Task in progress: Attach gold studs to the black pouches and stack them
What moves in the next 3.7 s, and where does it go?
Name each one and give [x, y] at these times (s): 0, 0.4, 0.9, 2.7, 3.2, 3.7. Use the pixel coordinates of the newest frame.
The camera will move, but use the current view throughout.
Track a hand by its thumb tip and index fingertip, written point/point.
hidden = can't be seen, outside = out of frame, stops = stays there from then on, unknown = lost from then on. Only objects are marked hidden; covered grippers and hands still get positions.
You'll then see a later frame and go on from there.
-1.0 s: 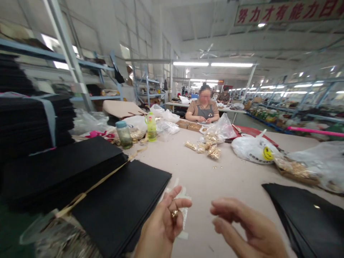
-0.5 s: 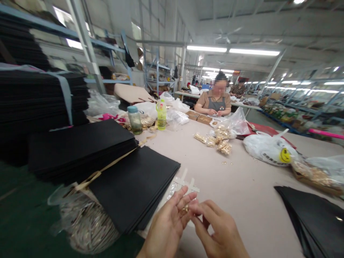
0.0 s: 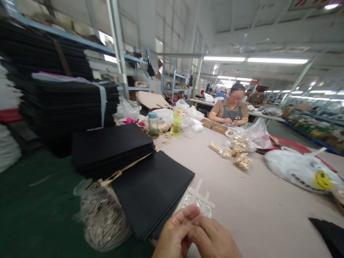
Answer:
black leather pouch panel: [153, 188] [153, 188] [153, 188] hidden [221, 193] outside
left hand: [195, 218]/[195, 209] [159, 214]/[157, 205] [127, 220]/[126, 218] unknown

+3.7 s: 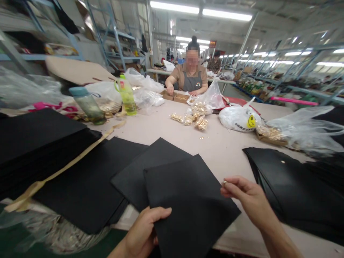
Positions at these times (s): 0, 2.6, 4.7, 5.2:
black leather pouch panel: [189, 208] [198, 188] [191, 183] [255, 162]
small gold stud: [224, 183] [197, 192] [195, 188] [246, 152]
right hand: [226, 183]/[225, 182] [210, 144]/[208, 146] [197, 160]/[198, 150] [309, 153]/[302, 152]

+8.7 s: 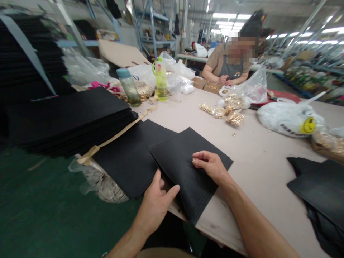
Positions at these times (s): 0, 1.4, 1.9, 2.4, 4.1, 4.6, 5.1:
black leather pouch panel: [188, 171] [190, 166] [188, 165] [192, 167] [224, 178] stops
small gold stud: [194, 161] [192, 159] [190, 157] [193, 162] hidden hidden [222, 189]
left hand: [179, 184]/[166, 164] [183, 164]/[179, 172] [184, 170]/[180, 174] [186, 177]/[185, 176] unknown
right hand: [193, 162]/[193, 158] [191, 160]/[191, 157] [190, 159]/[190, 157] [193, 164]/[194, 152] [234, 134]/[231, 134] [227, 132]/[229, 131] [227, 193]/[224, 195]

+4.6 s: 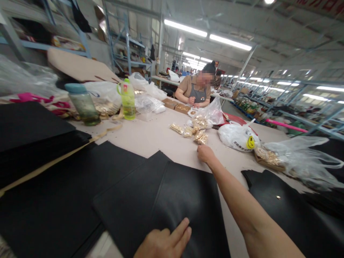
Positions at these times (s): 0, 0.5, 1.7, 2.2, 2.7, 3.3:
black leather pouch panel: [188, 211] [188, 211] [186, 212] [222, 211] [267, 200] [267, 200]
small gold stud: hidden [191, 220] [187, 218] [205, 213] hidden hidden
left hand: [176, 250]/[188, 232] outside/[191, 233] [179, 257]/[186, 236] unknown
right hand: [195, 153]/[197, 151] [195, 226]/[191, 230] [186, 180]/[189, 164] [245, 180]/[236, 178] [275, 226]/[271, 217] [167, 209]/[162, 210]

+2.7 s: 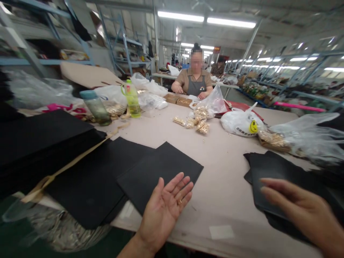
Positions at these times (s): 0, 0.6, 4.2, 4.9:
left hand: [163, 179]/[182, 175] [115, 211]/[127, 198] unknown
right hand: [262, 191]/[260, 185] [171, 185]/[168, 186] [204, 143]/[203, 143] [191, 170]/[191, 171]

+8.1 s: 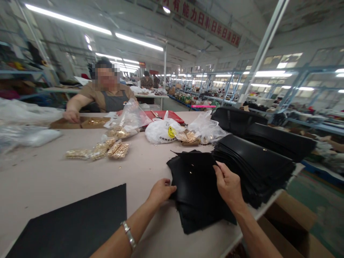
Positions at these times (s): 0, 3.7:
black leather pouch panel: [198, 181] [210, 179]
stack of studded black pouch panels: [200, 193] [210, 192]
small gold stud: [190, 172] [214, 186]
right hand: [216, 168]/[212, 164] [205, 163]/[204, 159]

